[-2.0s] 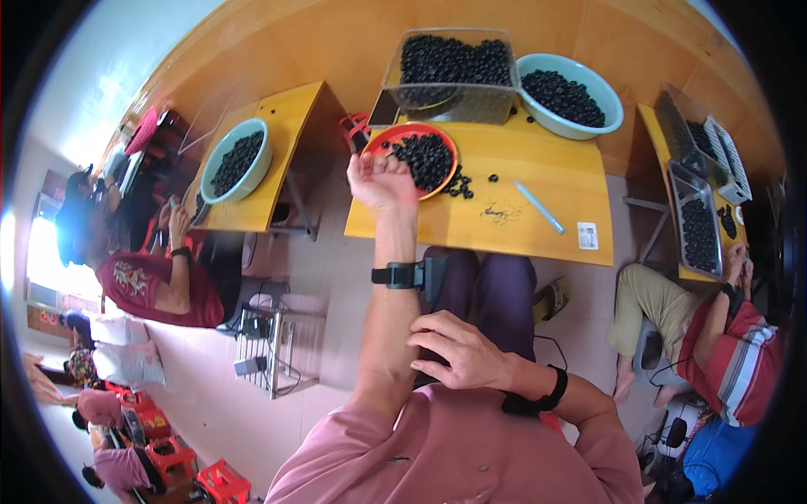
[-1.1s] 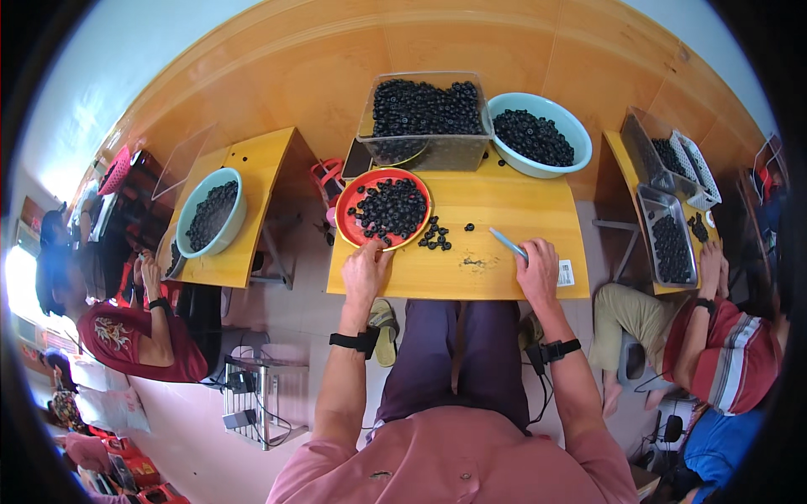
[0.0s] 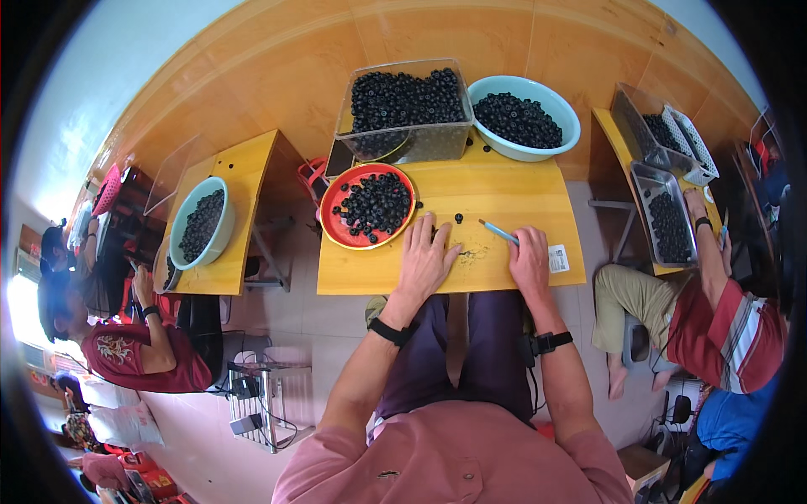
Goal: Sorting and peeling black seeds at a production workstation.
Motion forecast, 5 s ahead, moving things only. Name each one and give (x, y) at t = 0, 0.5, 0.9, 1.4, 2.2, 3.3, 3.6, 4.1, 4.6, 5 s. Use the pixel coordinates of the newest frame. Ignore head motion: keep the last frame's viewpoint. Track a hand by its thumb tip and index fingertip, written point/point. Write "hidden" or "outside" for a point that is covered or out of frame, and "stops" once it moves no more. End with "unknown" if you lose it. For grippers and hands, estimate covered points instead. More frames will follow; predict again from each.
light blue craft knife: (503, 234) (502, 233) (499, 234) (494, 235) (481, 239) (468, 252) (473, 243) stops
black seed: hidden hidden hidden (435, 244) (448, 245) stops
left hand: (458, 249)/(446, 223) (426, 251)/(420, 230) (432, 254)/(422, 244) (442, 251)/(434, 242) (451, 250)/(444, 241) (456, 254)/(449, 238) (454, 253)/(444, 238) (444, 248)/(441, 240) (418, 236)/(419, 222) (425, 243)/(416, 233)
right hand: (513, 242)/(517, 235) (512, 241)/(517, 235) (507, 242)/(511, 230) (500, 239)/(502, 231) (487, 245)/(485, 231) (479, 256)/(477, 247) (483, 252)/(480, 243) stops

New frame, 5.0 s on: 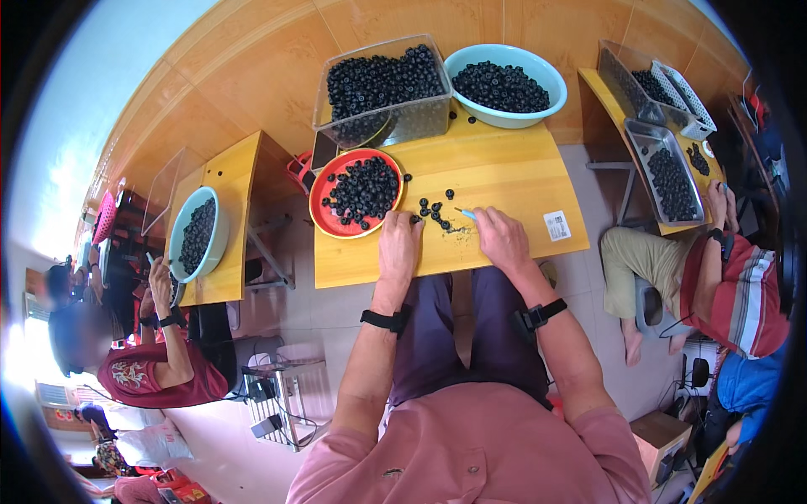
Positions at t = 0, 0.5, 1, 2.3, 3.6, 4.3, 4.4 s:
black seed: (415, 219) (430, 221) (443, 221) (448, 223) stops
left hand: (421, 224)/(411, 215) (430, 222)/(429, 216) (447, 224)/(442, 214) (451, 227)/(440, 211) (451, 226)/(446, 213) stops

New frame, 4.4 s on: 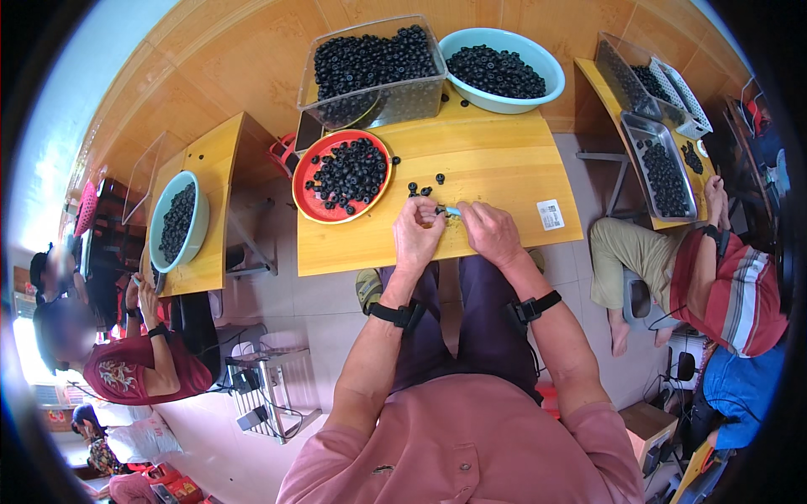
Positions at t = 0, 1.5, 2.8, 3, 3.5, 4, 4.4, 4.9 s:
black seed: (396, 160) (410, 157) (441, 207) (441, 208) (432, 207) hidden hidden hidden
left hand: (442, 213)/(433, 203) (410, 166)/(412, 160) (444, 216)/(436, 199) (444, 217)/(433, 200) (436, 213)/(428, 203) (373, 182)/(373, 169) (417, 205)/(410, 193) (428, 206)/(422, 193)

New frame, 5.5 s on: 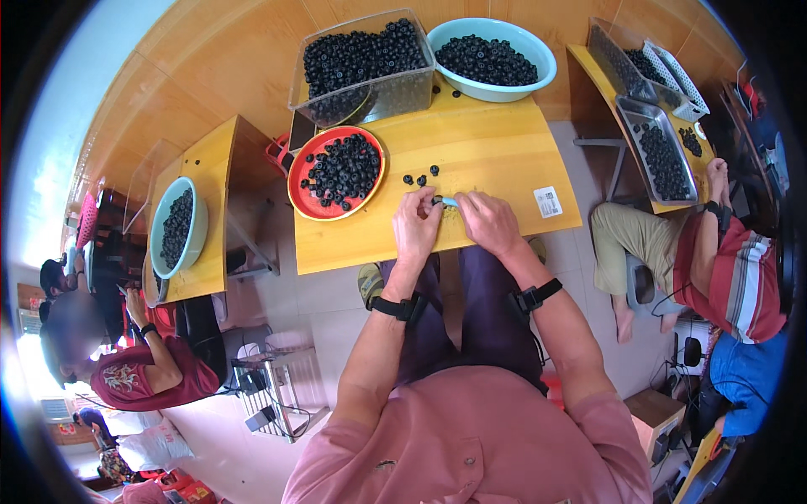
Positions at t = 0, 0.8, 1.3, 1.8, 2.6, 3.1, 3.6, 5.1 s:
black seed: (407, 179) (407, 179) (407, 179) (407, 179) (407, 179) (407, 179) (410, 178) (438, 200)
left hand: (439, 206)/(431, 190) (435, 203)/(425, 190) (436, 203)/(429, 195) (437, 202)/(430, 191) (442, 207)/(433, 193) (423, 201)/(417, 194) (406, 186)/(410, 171) (441, 208)/(432, 190)

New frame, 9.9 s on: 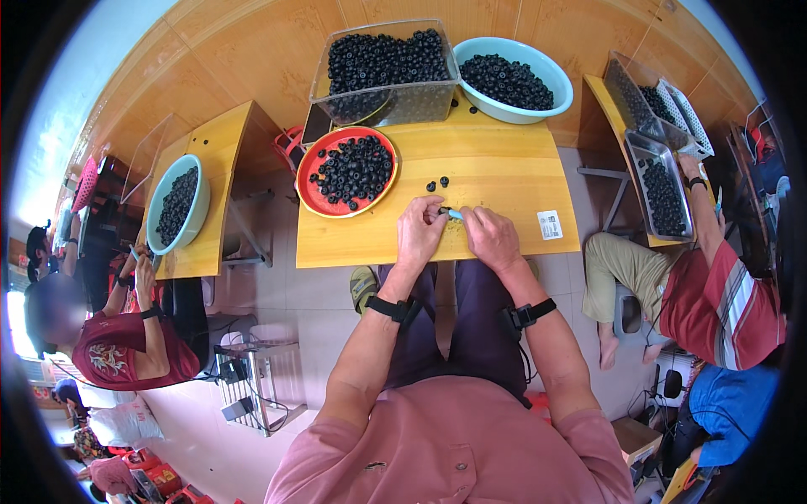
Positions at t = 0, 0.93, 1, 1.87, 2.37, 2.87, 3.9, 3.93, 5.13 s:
black seed: (431, 186) (431, 186) (431, 186) (431, 186) (431, 186) (431, 186) (429, 185) (430, 184) (442, 211)
left hand: (445, 215)/(439, 200) (445, 213)/(438, 203) (445, 213)/(438, 203) (441, 211)/(436, 201) (444, 215)/(438, 199) (445, 217)/(438, 201) (432, 190)/(423, 179) (434, 191)/(424, 180) (443, 218)/(438, 200)

